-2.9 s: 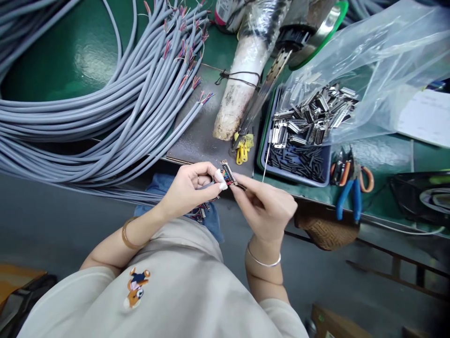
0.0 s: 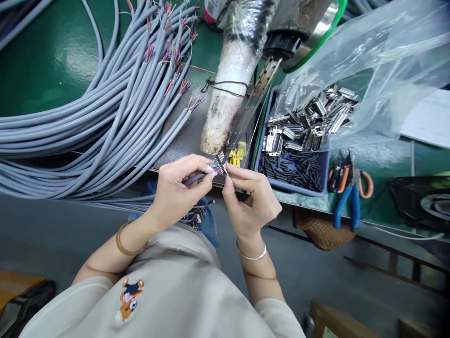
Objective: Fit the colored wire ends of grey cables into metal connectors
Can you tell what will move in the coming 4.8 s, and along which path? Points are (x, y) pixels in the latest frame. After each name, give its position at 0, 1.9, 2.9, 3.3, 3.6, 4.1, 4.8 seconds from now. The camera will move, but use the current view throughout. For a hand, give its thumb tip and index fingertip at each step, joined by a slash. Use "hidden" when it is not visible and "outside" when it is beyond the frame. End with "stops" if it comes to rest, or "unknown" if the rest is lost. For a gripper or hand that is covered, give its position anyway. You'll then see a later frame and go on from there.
grey cable with colored wire ends: (197, 177) (203, 200) (202, 199) (203, 200) (200, 198) (195, 185) (196, 175)
metal connector: (221, 164) (232, 202) (231, 193) (231, 189) (225, 186) (218, 175) (223, 161)
left hand: (212, 176)/(213, 179) (230, 206)/(218, 201) (219, 208)/(215, 192) (226, 208)/(220, 205) (220, 199)/(222, 200) (221, 194)/(207, 184) (215, 172)/(210, 176)
right hand: (224, 179)/(226, 184) (288, 157)/(295, 165) (219, 195)/(215, 200) (233, 192)/(228, 179) (236, 191)/(234, 179) (277, 203)/(291, 195) (229, 178)/(235, 183)

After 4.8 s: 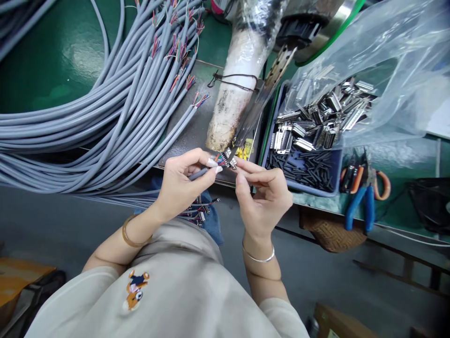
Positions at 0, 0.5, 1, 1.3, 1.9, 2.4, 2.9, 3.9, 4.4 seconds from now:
grey cable with colored wire ends: (201, 172) (199, 170) (200, 171) (200, 171) (200, 170) (200, 175) (200, 182) (196, 195) (199, 205)
metal connector: (229, 159) (230, 160) (230, 157) (230, 156) (229, 158) (226, 163) (226, 168) (228, 185) (223, 202)
left hand: (221, 170)/(215, 173) (220, 169)/(215, 170) (220, 167)/(212, 170) (221, 168)/(213, 170) (222, 167)/(212, 168) (221, 174)/(211, 174) (218, 178)/(218, 181) (214, 191)/(207, 201) (212, 207)/(207, 213)
right hand: (235, 175)/(242, 181) (232, 173)/(236, 178) (231, 170)/(232, 172) (230, 171)/(231, 172) (227, 169)/(229, 169) (230, 176)/(229, 182) (230, 180)/(231, 186) (248, 191)/(252, 192) (291, 270)/(272, 248)

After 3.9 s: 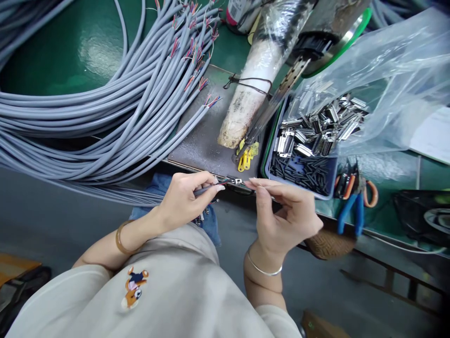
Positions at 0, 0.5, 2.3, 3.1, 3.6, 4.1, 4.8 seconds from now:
grey cable with colored wire ends: (204, 189) (204, 200) (204, 199) hidden hidden hidden hidden
metal connector: (236, 181) (228, 198) (235, 195) hidden hidden hidden hidden
grey cable with colored wire ends: (202, 112) (202, 112) (202, 112) (180, 114) (216, 186) stops
thin solder wire: hidden (307, 193) (323, 195) (305, 187) hidden hidden hidden
left hand: (222, 186)/(215, 195) (218, 202)/(212, 208) (219, 200)/(218, 201) (194, 110)/(186, 107) (238, 201)/(226, 186) (231, 191)/(228, 186) (241, 187)/(225, 192)
right hand: (255, 187)/(259, 188) (296, 258)/(275, 242) (347, 282)/(291, 227) (321, 248)/(317, 221) (236, 184)/(235, 183) (237, 186)/(236, 189) (234, 183)/(233, 179)

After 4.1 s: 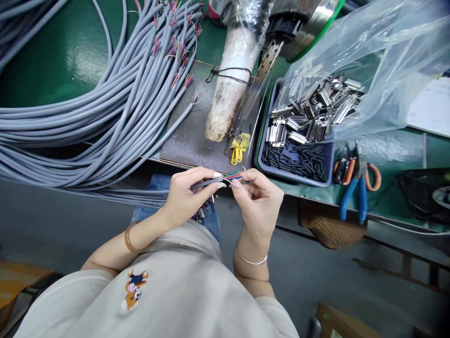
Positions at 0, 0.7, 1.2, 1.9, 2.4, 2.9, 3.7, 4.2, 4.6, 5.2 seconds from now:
grey cable with colored wire ends: (209, 183) (207, 180) (208, 184) (205, 186) (205, 184) (205, 221) (205, 179) (202, 175) (200, 172) (201, 166)
metal connector: hidden hidden hidden hidden hidden hidden (299, 183) (230, 182) (237, 164) (232, 158)
left hand: (224, 185)/(220, 180) (229, 179)/(217, 186) (232, 188)/(218, 186) (225, 187)/(219, 189) (227, 184)/(221, 183) (218, 222)/(224, 230) (224, 183)/(213, 181) (222, 180)/(213, 178) (219, 175)/(214, 175) (222, 164)/(213, 165)
right hand: (230, 180)/(229, 183) (225, 176)/(225, 173) (227, 175)/(228, 180) (227, 179)/(229, 184) (224, 180)/(224, 186) (278, 193)/(280, 191) (305, 173)/(316, 183) (236, 187)/(243, 192) (238, 178)/(241, 177) (231, 173)/(234, 178)

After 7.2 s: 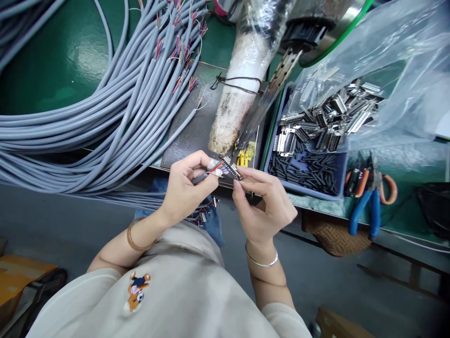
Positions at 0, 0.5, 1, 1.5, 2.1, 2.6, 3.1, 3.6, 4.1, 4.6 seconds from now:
grey cable with colored wire ends: (200, 177) (201, 175) (202, 178) (203, 178) (204, 177) (203, 185) (203, 196) (205, 201) (204, 196) (204, 190)
metal connector: (231, 168) (233, 167) (235, 171) (235, 169) (234, 170) (233, 183) (231, 196) (232, 193) (239, 195) (232, 194)
thin solder wire: hidden hidden (251, 164) hidden hidden hidden hidden (263, 180) (267, 186) (272, 173)
left hand: (225, 175)/(214, 177) (222, 171)/(214, 177) (222, 176)/(213, 179) (222, 176)/(215, 181) (223, 178)/(215, 180) (230, 187)/(218, 181) (226, 200)/(220, 192) (228, 204)/(225, 198) (227, 198)/(220, 197) (228, 194)/(216, 192)
right hand: (233, 182)/(237, 187) (231, 179)/(234, 182) (249, 188)/(248, 184) (236, 183)/(240, 185) (237, 182)/(239, 187) (236, 187)/(241, 194) unknown

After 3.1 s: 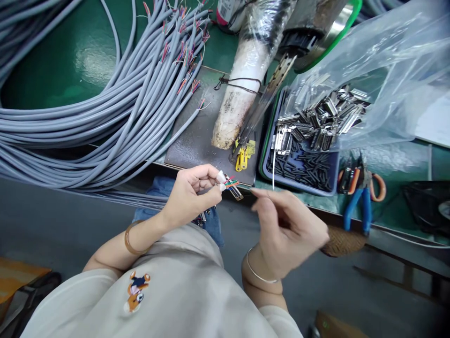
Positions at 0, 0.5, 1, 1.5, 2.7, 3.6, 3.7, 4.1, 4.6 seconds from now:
grey cable with colored wire ends: (207, 189) (209, 194) (208, 189) (208, 183) (208, 174) (209, 169) stops
metal connector: (234, 189) (235, 186) (242, 187) (235, 186) (232, 165) (236, 160) stops
thin solder wire: hidden (263, 173) (268, 179) (272, 166) hidden hidden hidden hidden hidden
left hand: (230, 192)/(223, 184) (230, 196)/(228, 191) (230, 189)/(223, 190) (231, 186)/(219, 185) (235, 173)/(220, 174) (236, 166)/(222, 167) (235, 166)/(223, 167) (229, 169)/(219, 168) (227, 169)/(219, 168)

